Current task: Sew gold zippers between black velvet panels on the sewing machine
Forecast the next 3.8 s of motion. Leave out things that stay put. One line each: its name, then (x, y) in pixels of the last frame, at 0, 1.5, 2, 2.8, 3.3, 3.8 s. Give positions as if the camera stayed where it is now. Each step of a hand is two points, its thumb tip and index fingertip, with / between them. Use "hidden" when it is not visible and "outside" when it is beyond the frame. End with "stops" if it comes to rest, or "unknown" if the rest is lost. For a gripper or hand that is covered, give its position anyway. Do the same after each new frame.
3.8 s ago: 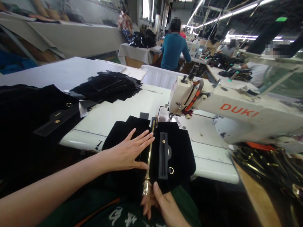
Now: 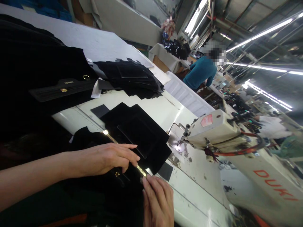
joined black velvet panels with gold zipper: (125, 153) (128, 179) (98, 190) outside outside outside
right hand: (149, 190)/(143, 179) (152, 186)/(147, 176) (131, 196)/(144, 190) outside outside outside/(166, 214)

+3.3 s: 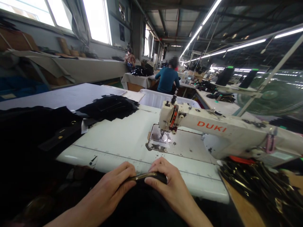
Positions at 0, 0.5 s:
joined black velvet panels with gold zipper: (140, 199) (140, 188)
left hand: (135, 180)/(136, 186) (137, 170)/(138, 178)
right hand: (144, 179)/(150, 182) (145, 177)/(146, 173)

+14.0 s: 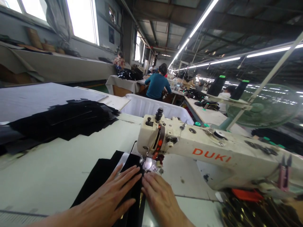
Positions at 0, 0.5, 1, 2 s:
black velvet panel with leather trim and white label: (109, 192) (112, 189) (113, 188) (115, 179)
gold zipper on black tape: (141, 202) (141, 201) (140, 198) (142, 189)
left hand: (132, 198)/(142, 175) (133, 197)/(144, 174) (131, 195)/(144, 172) (132, 184)/(144, 166)
right hand: (144, 188)/(140, 178) (146, 187)/(141, 177) (147, 182)/(142, 171) (149, 177)/(144, 167)

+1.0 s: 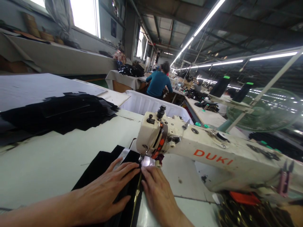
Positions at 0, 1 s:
black velvet panel with leather trim and white label: (109, 186) (111, 176)
gold zipper on black tape: (137, 197) (139, 188)
left hand: (127, 193)/(142, 171) (129, 183)/(142, 165)

